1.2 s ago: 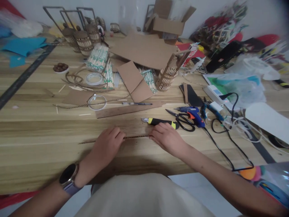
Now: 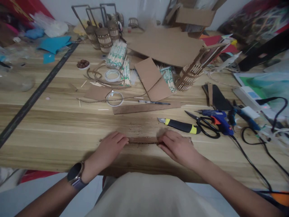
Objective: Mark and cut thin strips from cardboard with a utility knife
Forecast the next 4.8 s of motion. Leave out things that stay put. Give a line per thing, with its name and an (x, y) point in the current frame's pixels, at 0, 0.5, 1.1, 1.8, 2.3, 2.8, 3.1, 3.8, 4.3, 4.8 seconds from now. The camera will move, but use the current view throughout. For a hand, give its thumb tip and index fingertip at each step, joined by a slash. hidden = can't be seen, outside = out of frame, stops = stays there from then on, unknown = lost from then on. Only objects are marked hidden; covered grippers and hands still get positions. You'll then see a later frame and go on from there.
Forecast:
yellow and black utility knife: (179, 126) (179, 126) (179, 126) (179, 126) (179, 126) (179, 126) (179, 126) (179, 126) (186, 131) (171, 145)
long cardboard strip: (145, 140) (146, 141) (146, 141) (142, 139) (136, 138) (126, 138) (125, 140) (126, 141) stops
left hand: (125, 140)/(126, 143) (123, 141)/(126, 142) (120, 138)/(119, 142) (126, 139)/(128, 143) (115, 137)/(122, 139) (151, 149)/(153, 135) (155, 144)/(156, 128) (154, 141)/(157, 127) (145, 143)/(146, 142) (143, 148)/(145, 146)
right hand: (158, 144)/(159, 144) (132, 143)/(135, 143) (131, 141)/(133, 142) (134, 137)/(136, 135) (179, 142)/(175, 144) (166, 144)/(167, 148) (166, 141)/(171, 142) (180, 129)/(177, 119) (186, 135)/(179, 127) (176, 145)/(175, 146)

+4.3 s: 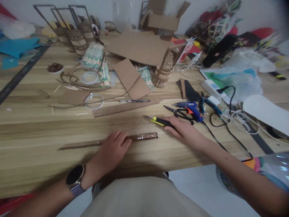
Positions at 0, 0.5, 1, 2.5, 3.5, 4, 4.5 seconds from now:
yellow and black utility knife: (165, 123) (153, 138) (146, 140) (167, 140) (176, 142) (172, 141) (182, 134)
long cardboard strip: (109, 142) (110, 143) (108, 143) (110, 143) (110, 143) (109, 143) (116, 142)
left hand: (129, 141)/(130, 140) (126, 147)/(129, 145) (126, 147)/(132, 144) (121, 147)/(130, 144) (118, 148)/(130, 145) (117, 148)/(129, 144) (130, 145)/(137, 142)
right hand: (164, 127)/(159, 121) (157, 138)/(157, 139) (160, 139)/(155, 142) (180, 138)/(172, 140) (181, 140)/(182, 143) (189, 142)/(179, 144) (182, 135)/(176, 132)

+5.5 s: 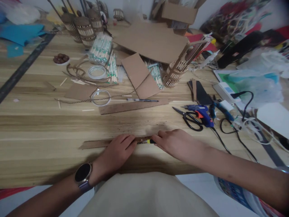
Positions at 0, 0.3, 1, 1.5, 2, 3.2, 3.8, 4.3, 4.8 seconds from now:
yellow and black utility knife: (154, 142) (152, 141) (187, 138) (169, 138) (147, 141) (167, 138) (144, 140) (148, 139) (173, 139)
long cardboard strip: (127, 142) (127, 141) (131, 140) (143, 137) (142, 138) (151, 137) (149, 136) (149, 137) (153, 138)
left hand: (132, 147)/(136, 143) (132, 147)/(137, 143) (136, 144)/(139, 142) (128, 142)/(127, 141) (126, 145)/(128, 143) (132, 143)/(135, 140) (125, 144)/(128, 142) (124, 144)/(128, 143) (127, 143)/(129, 142)
right hand: (163, 139)/(160, 142) (165, 140)/(159, 143) (190, 137)/(189, 139) (169, 138)/(171, 138) (154, 140)/(152, 141) (168, 139)/(167, 138) (156, 139)/(151, 141) (162, 138)/(154, 141) (174, 138)/(172, 138)

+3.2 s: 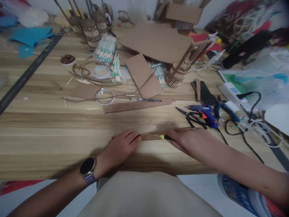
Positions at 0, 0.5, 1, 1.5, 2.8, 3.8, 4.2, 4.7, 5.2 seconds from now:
yellow and black utility knife: (170, 138) (141, 139) (143, 136) (173, 139) (138, 139) (154, 138) (130, 139) (141, 139) (158, 116)
long cardboard strip: (154, 136) (152, 135) (152, 137) (155, 137) (162, 135) (163, 135) (170, 135) stops
left hand: (135, 141)/(138, 139) (128, 142)/(130, 141) (127, 142)/(130, 141) (129, 142)/(132, 141) (120, 140)/(123, 142) (122, 147)/(129, 142) (123, 150)/(130, 143) (124, 149)/(131, 141) (139, 143)/(140, 143)
right hand: (171, 138)/(170, 138) (159, 139)/(154, 140) (165, 138)/(157, 140) (177, 138)/(175, 138) (159, 138)/(153, 140) (161, 139)/(162, 139) (147, 137)/(143, 139) (157, 139)/(152, 138) (155, 117)/(155, 111)

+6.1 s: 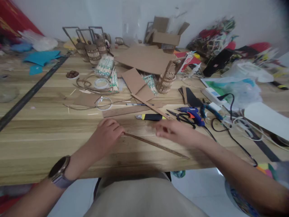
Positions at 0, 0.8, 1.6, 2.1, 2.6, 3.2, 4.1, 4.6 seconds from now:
thin cardboard strip: (151, 143) (154, 110) (149, 107) (151, 105) (150, 103) (134, 106) stops
left hand: (122, 131)/(122, 134) (149, 141)/(148, 142) (143, 135)/(142, 137) (142, 137)/(136, 136) (140, 138)/(138, 137) (140, 129)/(135, 130) (140, 129)/(137, 132) (138, 129)/(138, 133)
right hand: (155, 133)/(153, 130) (153, 112)/(148, 116) (144, 122)/(141, 122) (146, 119)/(141, 116) (144, 120)/(140, 120) (139, 123)/(138, 120) (139, 130)/(137, 128) (140, 129)/(139, 130)

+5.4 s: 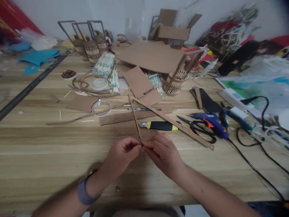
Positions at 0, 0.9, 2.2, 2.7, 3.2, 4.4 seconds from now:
left hand: (140, 147)/(141, 150) (137, 147)/(140, 150) (139, 149)/(141, 152) (138, 153)/(141, 156) (141, 154)/(140, 155) (139, 153)/(139, 159)
right hand: (144, 146)/(142, 147) (145, 145)/(143, 148) (145, 148)/(143, 152) (150, 152)/(148, 156) (152, 151)/(150, 156) (151, 149)/(148, 150)

